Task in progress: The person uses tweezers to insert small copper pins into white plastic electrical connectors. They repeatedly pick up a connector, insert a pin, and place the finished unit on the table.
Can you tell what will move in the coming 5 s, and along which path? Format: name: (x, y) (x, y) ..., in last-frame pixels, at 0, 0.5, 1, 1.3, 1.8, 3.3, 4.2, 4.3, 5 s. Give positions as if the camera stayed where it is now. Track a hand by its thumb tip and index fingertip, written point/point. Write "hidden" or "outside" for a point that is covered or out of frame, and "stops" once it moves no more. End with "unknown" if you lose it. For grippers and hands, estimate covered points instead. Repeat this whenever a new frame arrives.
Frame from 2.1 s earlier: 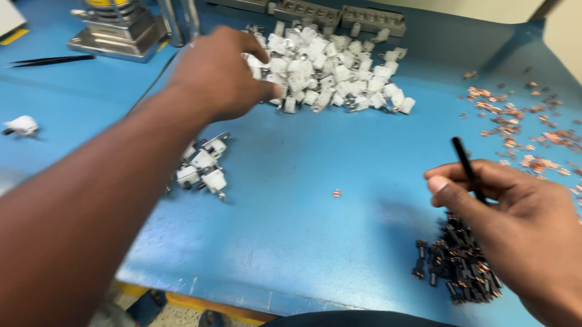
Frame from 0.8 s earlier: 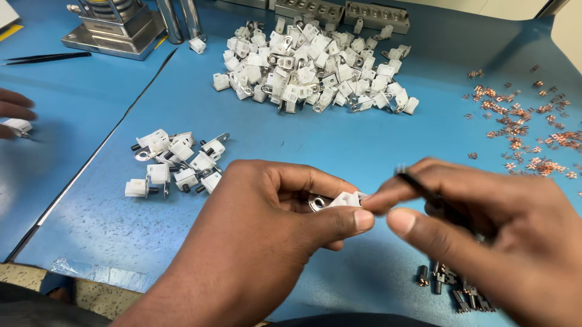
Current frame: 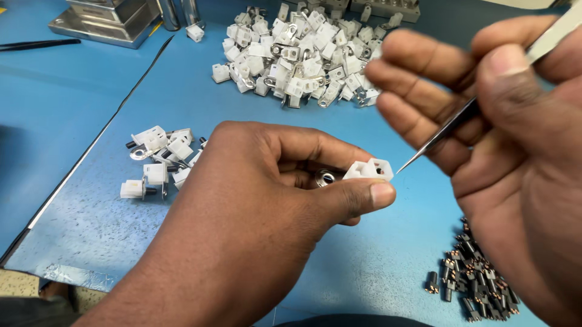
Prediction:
metal tweezers with black grip: (482, 98) (424, 82) (301, 75) (379, 99) (485, 212) (518, 117) (348, 91) (322, 95) (510, 237)
white connector with metal tab: (366, 171) (338, 164) (137, 113) (132, 133) (106, 144) stops
white connector with metal tab: hidden hidden (300, 90) (336, 115) (353, 269) (382, 233) (232, 178) (187, 155) (182, 123)
white connector with metal tab: hidden hidden hidden (310, 106) (310, 106) (310, 106) (310, 106) (311, 106) (310, 247)
left hand: (385, 196)/(374, 192) (351, 184)/(335, 188) (150, 126)/(140, 98) (158, 140)/(142, 109) (374, 289)/(370, 275) (407, 262)/(382, 242) (248, 189)/(237, 178) (200, 168)/(185, 147) (340, 269)/(320, 255)
right hand: (511, 46)/(482, 42) (370, 80)/(357, 78) (293, 102)/(312, 79) (332, 120)/(351, 133) (435, 249)/(446, 249) (550, 80)/(519, 71) (334, 103)/(331, 102) (315, 114)/(321, 97) (457, 251)/(457, 239)

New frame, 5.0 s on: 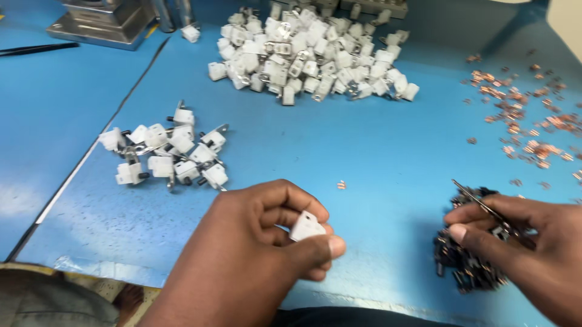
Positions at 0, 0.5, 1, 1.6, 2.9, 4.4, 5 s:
metal tweezers with black grip: (496, 215) (441, 221) (436, 146) (455, 79) (450, 225) (465, 215) (462, 102)
white connector with metal tab: (307, 227) (341, 237) (352, 178) (361, 181) (181, 139) stops
white connector with metal tab: hidden hidden hidden hidden (366, 230) (373, 230) (376, 209)
black pin with copper tip: hidden hidden (360, 148) (364, 175) hidden hidden hidden
left hand: (336, 247)/(318, 237) (365, 254)/(349, 244) (384, 191)/(354, 197) (386, 205)/(359, 200) (368, 214)/(367, 230) (389, 242)/(391, 227) (387, 222)/(382, 216)
right hand: (448, 232)/(448, 221) (429, 249)/(442, 247) (397, 182)/(394, 157) (481, 62)/(457, 63) (417, 237)/(408, 218) (407, 222)/(396, 203) (467, 89)/(429, 97)

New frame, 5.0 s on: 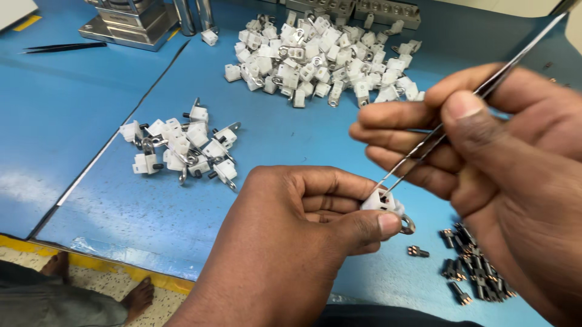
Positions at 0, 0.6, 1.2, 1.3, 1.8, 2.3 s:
metal tweezers with black grip: (468, 104) (398, 102) (388, 82) (389, 135) (465, 182) (479, 203)
white connector with metal tab: (382, 203) (306, 182) (168, 195) stops
white connector with metal tab: (361, 92) (361, 92) (345, 108) (338, 176) (361, 228) (367, 201)
left hand: (392, 219)/(388, 214) (314, 191)/(311, 192) (329, 149)/(303, 103) (356, 188)/(346, 190) (406, 244)/(380, 246) (409, 210)/(396, 227)
right hand: (474, 92)/(437, 99) (383, 88)/(365, 95) (352, 108)/(357, 108) (375, 171)/(382, 179) (434, 212)/(430, 207) (439, 187)/(411, 184)

